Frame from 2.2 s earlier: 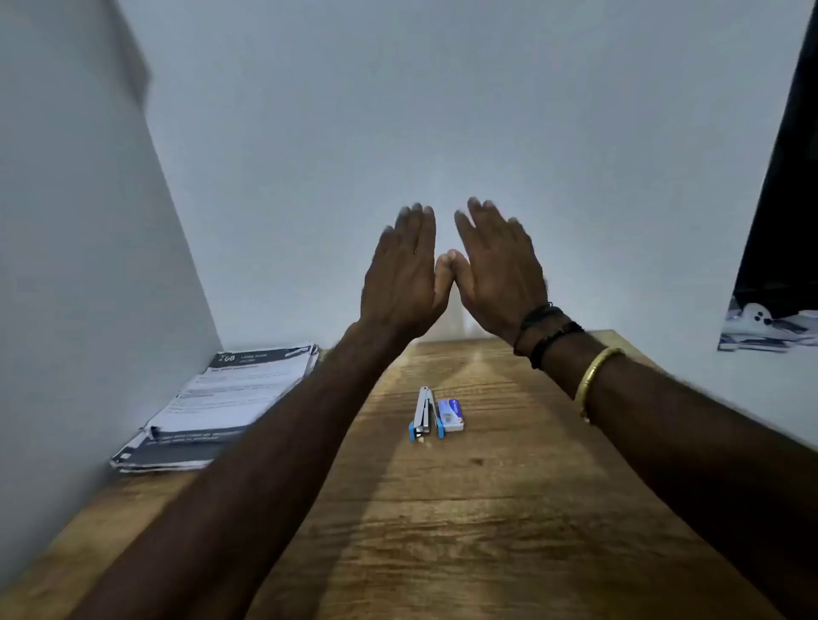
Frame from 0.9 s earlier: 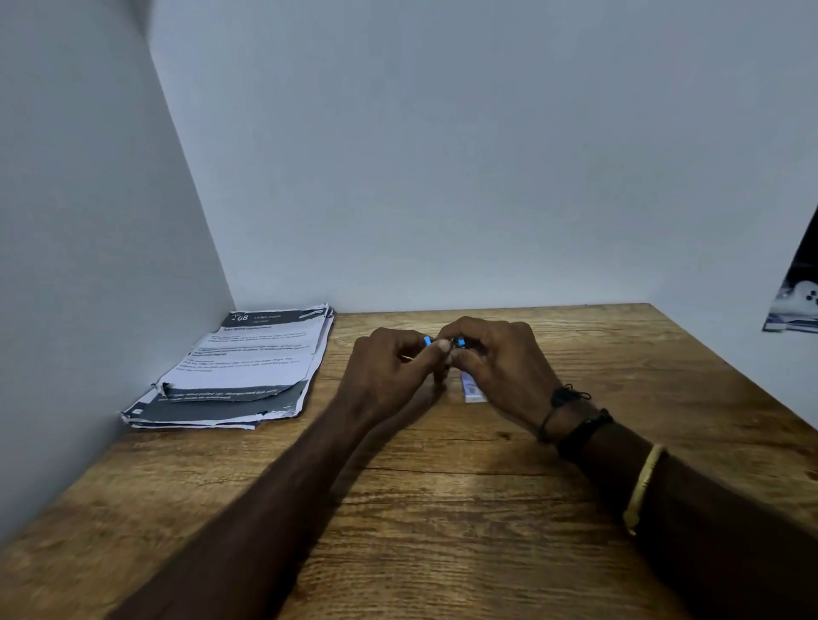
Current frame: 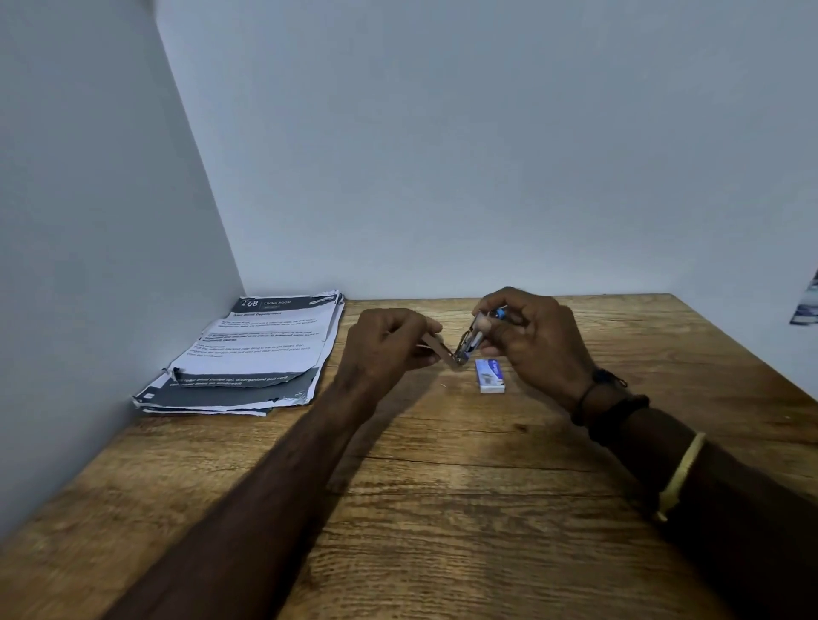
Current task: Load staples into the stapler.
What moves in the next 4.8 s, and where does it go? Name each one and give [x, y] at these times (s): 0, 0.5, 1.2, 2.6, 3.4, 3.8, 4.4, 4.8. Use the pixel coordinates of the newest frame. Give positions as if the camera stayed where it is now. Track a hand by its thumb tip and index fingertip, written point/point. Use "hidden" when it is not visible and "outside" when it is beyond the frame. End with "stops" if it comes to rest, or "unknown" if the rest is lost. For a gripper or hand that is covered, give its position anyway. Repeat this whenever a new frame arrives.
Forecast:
silver stapler with blue tips: [465, 348] [446, 360] [468, 359] [458, 350] [458, 352] stops
left hand: [417, 321]/[437, 332] [441, 341]/[436, 371] [466, 339]/[459, 369] [458, 357]/[459, 353] [460, 362]/[459, 356] [462, 366]/[459, 360] [473, 361]/[463, 358] [473, 365]/[459, 361]
right hand: [484, 318]/[480, 314] [486, 337]/[480, 330] [481, 334]/[476, 338] [509, 335]/[488, 332] [505, 342]/[488, 340] [500, 352]/[483, 353] [505, 343]/[496, 346] [500, 349]/[482, 352]

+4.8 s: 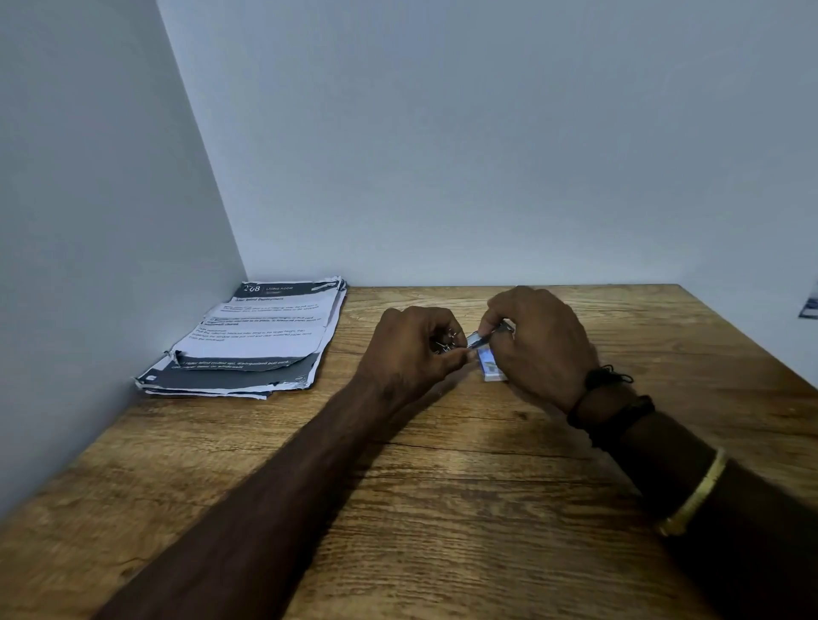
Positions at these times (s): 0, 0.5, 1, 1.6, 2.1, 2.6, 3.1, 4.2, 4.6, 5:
silver stapler with blue tips: [463, 343] [463, 350] [460, 349] [460, 346] [435, 344] [437, 345] [400, 378] stops
blue and white staple box: [491, 364] [491, 364] [491, 364] [491, 364] [491, 364] [487, 357] [477, 322] [433, 320] [437, 326] [440, 333]
short strip of staples: hidden hidden hidden [482, 323] [463, 388] stops
left hand: [474, 352]/[460, 348] [472, 359]/[463, 359] [471, 357]/[461, 356] [463, 356]/[451, 353] [440, 350]/[423, 348] [445, 353]/[425, 345] [453, 299]/[451, 308] [433, 310]/[423, 307] [435, 315]/[425, 313] [439, 322]/[427, 325]
right hand: [502, 337]/[484, 339] [499, 338]/[485, 342] [497, 335]/[483, 344] [482, 317]/[486, 330] [462, 375]/[470, 375] [474, 363]/[486, 353] [473, 328]/[477, 316] [466, 319]/[469, 324] [473, 332]/[453, 314] [470, 340]/[459, 331]

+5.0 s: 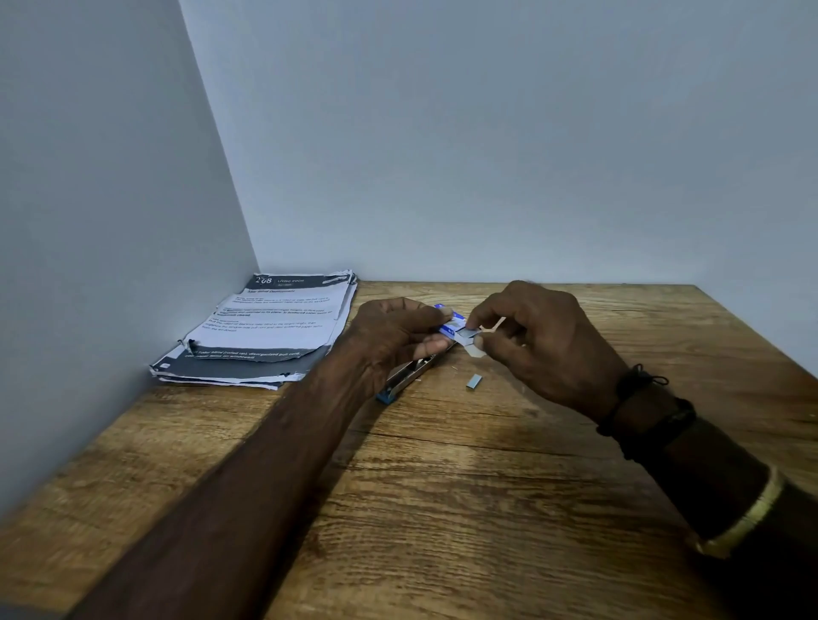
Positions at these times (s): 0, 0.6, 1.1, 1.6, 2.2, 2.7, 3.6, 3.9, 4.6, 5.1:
blue and white staple box: [455, 326] [461, 334] [448, 327] [452, 328] [460, 334] [462, 335] [458, 331] [459, 331] [470, 326] [473, 332]
short strip of staples: [473, 381] [473, 381] [473, 381] [474, 382] [474, 333] [472, 343] hidden hidden hidden hidden
short strip of staples: hidden [473, 341] [501, 369] [503, 372] stops
left hand: [452, 317]/[440, 320] [456, 324]/[443, 327] [442, 314]/[425, 316] [445, 313]/[430, 314] [456, 322]/[442, 326] [459, 327]/[443, 327] [454, 322]/[447, 327] [455, 322]/[449, 324] [465, 314]/[473, 317] [440, 304]/[446, 310]
right hand: [483, 335]/[472, 326] [483, 342]/[478, 334] [501, 366]/[509, 367] [475, 379]/[461, 377] [483, 331]/[475, 326] [479, 338]/[472, 336] [481, 344]/[467, 325] [478, 339]/[475, 336] [479, 324]/[480, 298] [490, 346]/[497, 341]

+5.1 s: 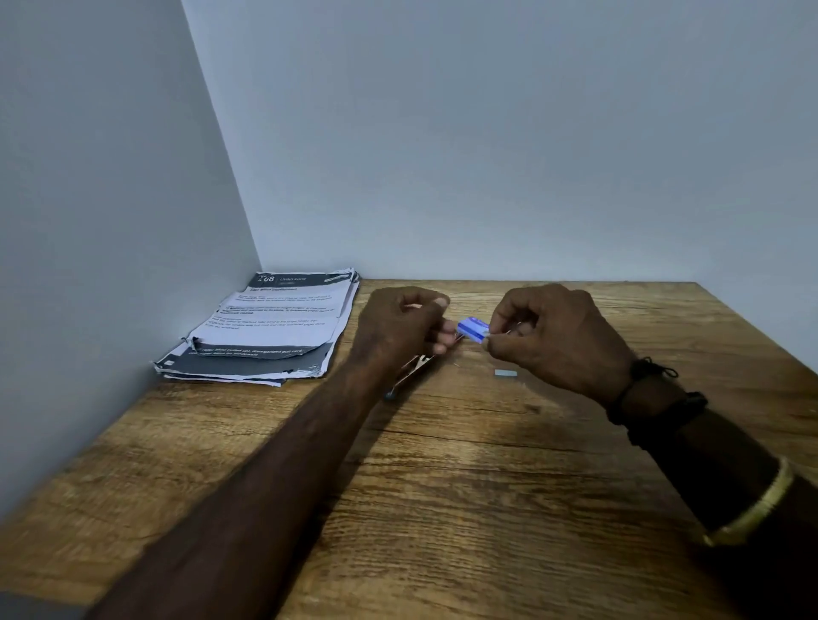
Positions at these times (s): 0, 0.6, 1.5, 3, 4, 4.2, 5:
silver stapler with blue tips: [417, 367] [448, 340] [470, 338] [471, 327] [482, 334] [477, 336] [438, 341]
blue and white staple box: [474, 330] [475, 386] stops
short strip of staples: [505, 373] [495, 357] [482, 335] [472, 325] hidden hidden hidden
left hand: [441, 302]/[447, 308] [455, 352]/[433, 347] [463, 340]/[464, 328] [455, 328]/[456, 318] [470, 325]/[481, 325] [469, 321]/[465, 344] [442, 313]/[445, 315]
right hand: [491, 343]/[498, 338] [488, 363]/[489, 371] [496, 339]/[485, 315] [504, 334]/[492, 320] [504, 327]/[499, 323] [496, 331]/[493, 326] [479, 352]/[465, 320]

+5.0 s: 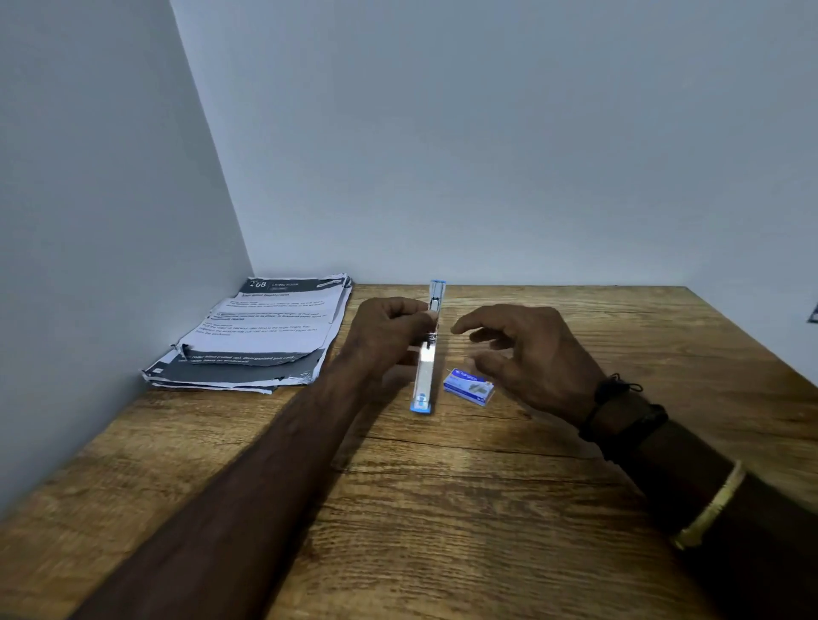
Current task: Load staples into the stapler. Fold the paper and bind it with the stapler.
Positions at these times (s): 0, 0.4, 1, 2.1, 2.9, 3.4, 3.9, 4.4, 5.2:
silver stapler with blue tips: [429, 346] [444, 342] [462, 325] [487, 373] [484, 384] stops
printed paper sheet with dark bands: [265, 322] [265, 322] [265, 322] [265, 322] [265, 322] [265, 322] [271, 301] [355, 292] [456, 335]
left hand: [434, 318]/[436, 321] [446, 331]/[449, 318] [473, 310]/[470, 331] [475, 344]/[456, 360] [371, 290]/[368, 291] [289, 296]/[295, 288] [289, 294]/[296, 283] [349, 270]/[350, 262] [460, 301]/[468, 292]
right hand: [471, 358]/[457, 326] [454, 365]/[445, 344] [467, 347]/[478, 288] [487, 396]/[484, 366] [378, 301]/[372, 298] [339, 305]/[340, 309] [323, 287]/[327, 291] [409, 283]/[397, 268] [494, 303]/[488, 298]

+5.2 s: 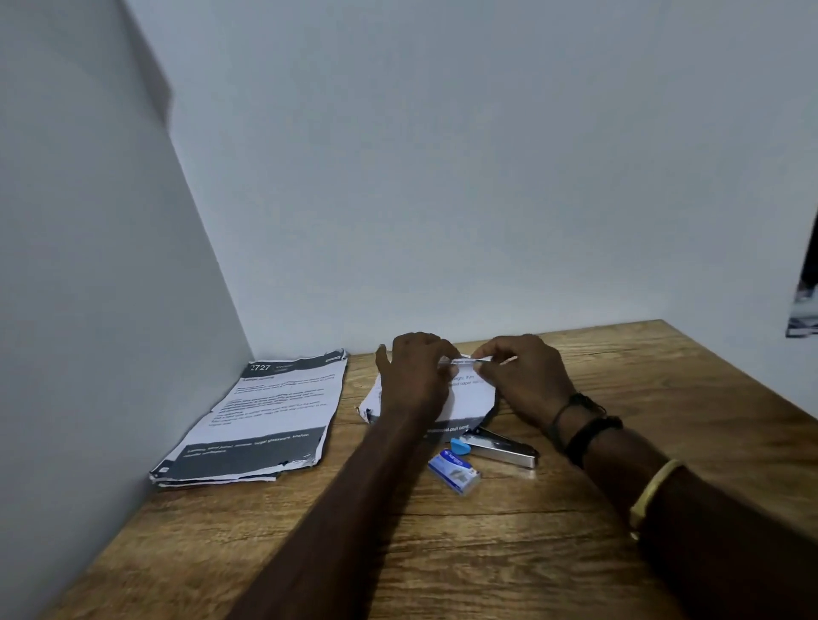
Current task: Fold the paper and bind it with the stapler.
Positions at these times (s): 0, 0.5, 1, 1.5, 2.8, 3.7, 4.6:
silver stapler with blue tips: [496, 447] [496, 447] [496, 447] [496, 447] [500, 349] [464, 336] [476, 334]
printed paper sheet with dark bands: [450, 396] [449, 347] [444, 343] [448, 367] [487, 406] [497, 425] [510, 439]
left hand: [448, 364]/[455, 354] [440, 325]/[440, 323] [392, 339]/[393, 335] [405, 377]/[404, 360] [429, 375]/[429, 365] [441, 372]/[427, 360] [451, 370]/[437, 351]
right hand: [479, 363]/[474, 358] [491, 319]/[486, 318] [501, 333]/[498, 333] [500, 380]/[491, 375] [478, 323]/[475, 326] [455, 352]/[444, 324] [464, 346]/[458, 326]

